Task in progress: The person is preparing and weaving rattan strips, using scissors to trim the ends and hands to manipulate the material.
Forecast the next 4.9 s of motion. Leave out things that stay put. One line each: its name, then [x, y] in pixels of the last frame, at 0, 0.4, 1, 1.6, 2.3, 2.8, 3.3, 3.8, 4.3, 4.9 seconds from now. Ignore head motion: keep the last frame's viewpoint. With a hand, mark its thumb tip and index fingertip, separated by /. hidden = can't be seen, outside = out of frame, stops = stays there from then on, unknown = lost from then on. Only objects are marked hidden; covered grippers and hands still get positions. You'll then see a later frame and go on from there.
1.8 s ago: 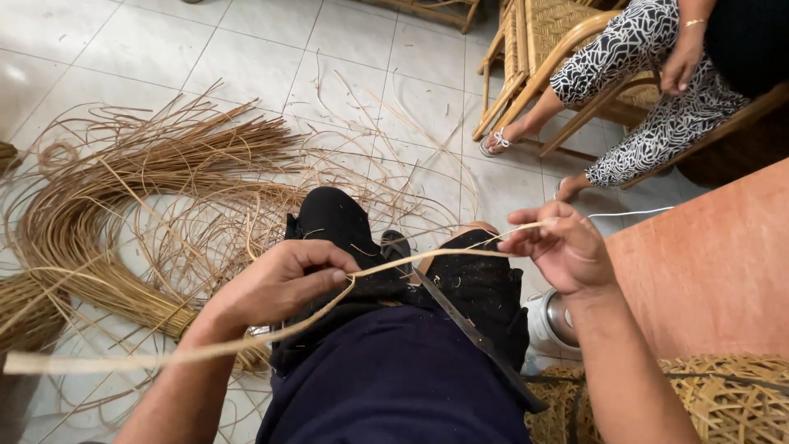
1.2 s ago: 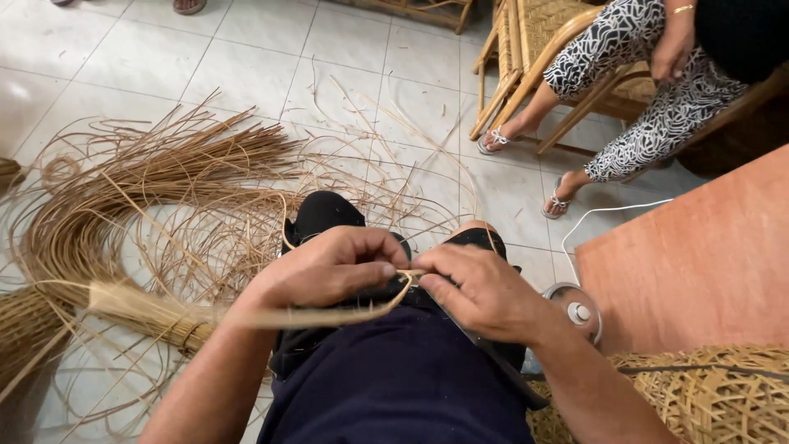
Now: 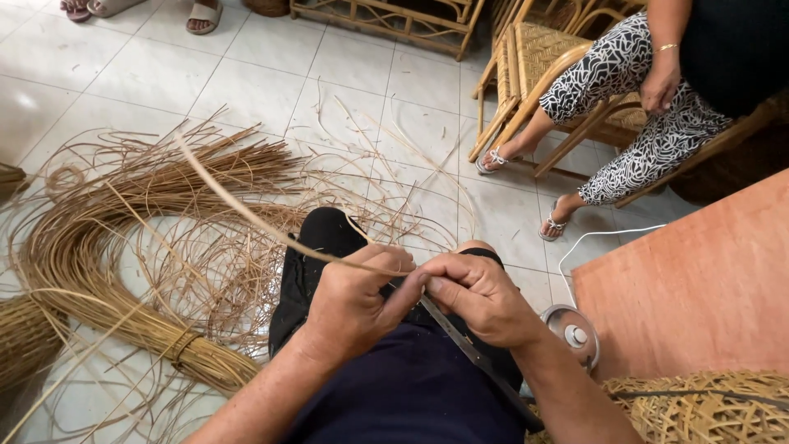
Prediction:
long pale rattan strip: [401, 274] [402, 272] [403, 269] [395, 277] [395, 283] [394, 300] [398, 286] [422, 257] [523, 166] [524, 175]
left hand: [427, 275]/[415, 275] [417, 273]/[413, 274] [411, 277]/[404, 279] [401, 300]/[394, 307] [401, 297]/[402, 301] [406, 310]/[402, 308] [415, 291]/[401, 294] [431, 258]/[421, 268] [490, 225]/[479, 209] [486, 155]/[480, 144]
right hand: [428, 280]/[413, 291] [423, 281]/[406, 288] [424, 276]/[408, 290] [412, 298]/[409, 315] [416, 298]/[408, 317] [420, 303]/[410, 317] [428, 291]/[419, 307] [455, 279]/[452, 286] [492, 222]/[483, 227] [531, 182]/[512, 184]

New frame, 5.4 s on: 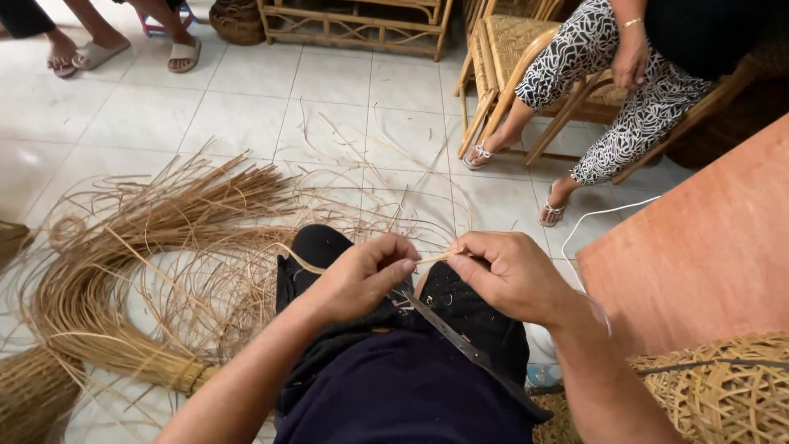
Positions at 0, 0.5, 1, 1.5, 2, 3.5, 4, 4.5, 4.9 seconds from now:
long pale rattan strip: [432, 259] [398, 270] [423, 246] [435, 206] [583, 179] [698, 234] [655, 279] [635, 254] [430, 262]
left hand: [410, 268]/[414, 265] [431, 268]/[404, 272] [401, 212]/[393, 243] [445, 231]/[431, 191] [299, 211]/[280, 220] [241, 54]/[281, 32] unknown
right hand: [455, 257]/[454, 273] [429, 276]/[421, 285] [467, 257]/[457, 270] [449, 207]/[445, 208] [562, 198]/[554, 198] [708, 239]/[700, 234] [722, 234]/[720, 242] [613, 262]/[600, 250] [447, 268]/[447, 272]

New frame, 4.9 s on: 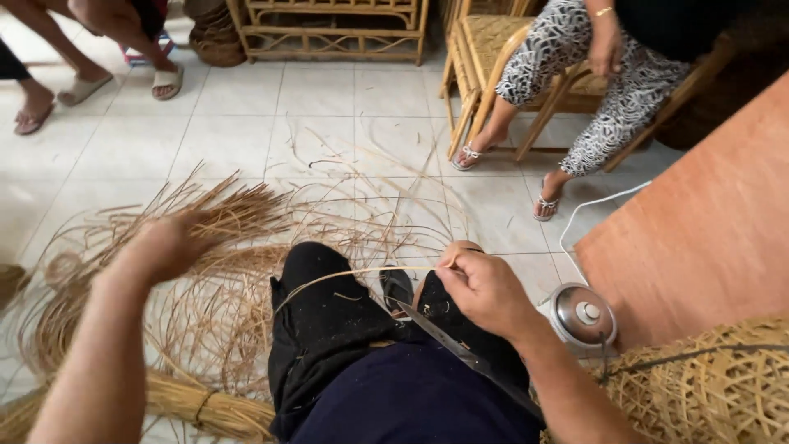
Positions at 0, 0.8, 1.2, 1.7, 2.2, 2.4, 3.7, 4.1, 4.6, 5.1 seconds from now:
long pale rattan strip: [425, 268] [391, 276] [379, 271] [384, 288] [399, 294] [391, 296] [396, 309] [382, 303] [395, 300] [405, 302]
left hand: [222, 241]/[208, 220] [394, 273]/[390, 280] [393, 275]/[389, 294] [349, 266]/[366, 290] [399, 281]/[393, 303] [388, 271]/[390, 299] [385, 288]/[382, 306] [341, 281]/[348, 303] [416, 306]/[397, 310] [374, 278]/[387, 302]
right hand: [443, 273]/[443, 277] [396, 279]/[403, 289] [393, 294]/[396, 301] [424, 289]/[419, 292] [415, 298]/[397, 312] [412, 305]/[396, 315] [418, 307]/[407, 316] [449, 301]/[439, 311] [410, 309]/[418, 312] [437, 302]/[443, 305]

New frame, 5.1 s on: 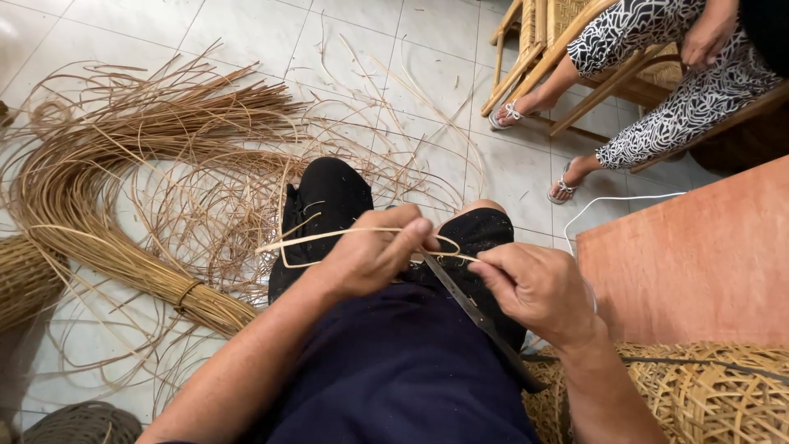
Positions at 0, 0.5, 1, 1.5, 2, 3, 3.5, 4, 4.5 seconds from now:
long pale rattan strip: [446, 254] [456, 240] [485, 264] [447, 272] [447, 246] [444, 267] [443, 257] [439, 255] [432, 260]
left hand: [424, 222]/[428, 250] [445, 243]/[437, 251] [493, 304]/[459, 264] [480, 267]/[453, 276] [425, 225]/[411, 248] [460, 292]/[448, 255] [444, 232]/[443, 262] [455, 266]/[432, 267] [398, 230]/[403, 253]
right hand: [478, 261]/[482, 265] [483, 253]/[483, 255] [492, 263]/[496, 265] [479, 274]/[476, 286] [507, 264]/[498, 266] [456, 270]/[455, 279] [457, 269]/[446, 273] [457, 273]/[455, 280] [485, 274]/[476, 280]

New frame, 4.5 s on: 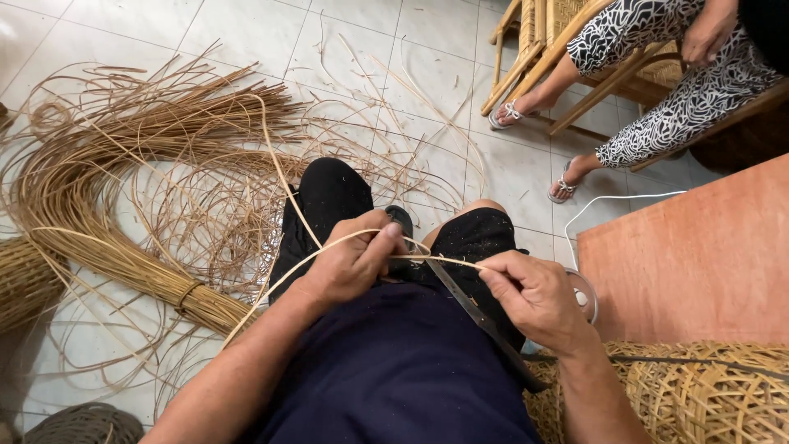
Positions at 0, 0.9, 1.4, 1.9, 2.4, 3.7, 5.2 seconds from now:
long pale rattan strip: [432, 258] [455, 253] [434, 260] [436, 263] [432, 274] [425, 264] [436, 268]
left hand: [398, 228]/[403, 251] [453, 262]/[455, 262] [454, 256]/[433, 267] [447, 273]/[432, 256] [413, 260]/[407, 284] [439, 264]/[418, 275] [431, 256]/[413, 273]
right hand: [484, 271]/[475, 277] [476, 270]/[461, 273] [459, 270]/[448, 279] [461, 272]/[450, 281] [467, 279]/[457, 287] [449, 273]/[451, 281] [456, 273]/[449, 276]

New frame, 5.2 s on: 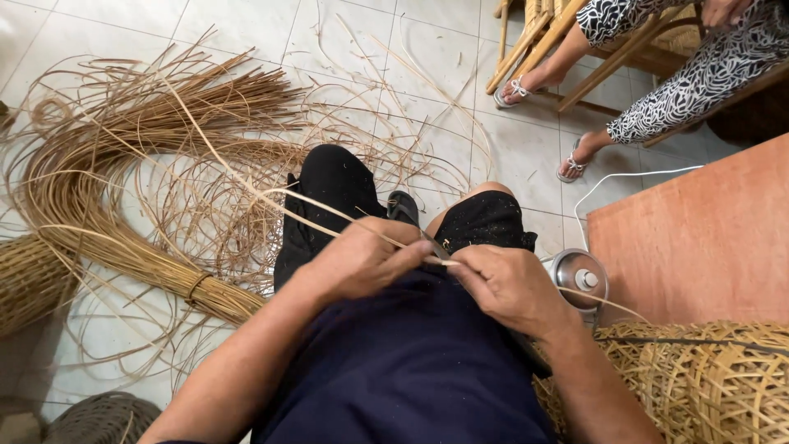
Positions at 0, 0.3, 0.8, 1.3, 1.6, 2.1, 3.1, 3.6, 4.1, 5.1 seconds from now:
long pale rattan strip: [435, 260] [437, 255] [437, 251] [432, 248] [445, 240] [437, 234] [441, 239] [464, 250] [454, 249] [446, 167]
long dark metal knife: [493, 314] [493, 314] [493, 314] [493, 314] [493, 314] [493, 314] [493, 314] [493, 314] [493, 314] [463, 300]
left hand: [429, 249]/[411, 267] [425, 240]/[397, 258] [449, 247]/[417, 267] [400, 223]/[373, 247] [448, 243]/[415, 237] [414, 215]/[402, 240] [407, 232]/[404, 235] [449, 252]/[441, 250] [428, 249]/[431, 253] [430, 179]/[426, 183]
right hand: [455, 264]/[449, 267] [456, 260]/[450, 253] [462, 259]/[454, 265] [492, 264]/[483, 260] [468, 248]/[464, 251] [472, 240]/[463, 249] [491, 244]/[477, 259] [489, 255]/[477, 269] [498, 249]/[484, 267] [500, 349]/[496, 317]

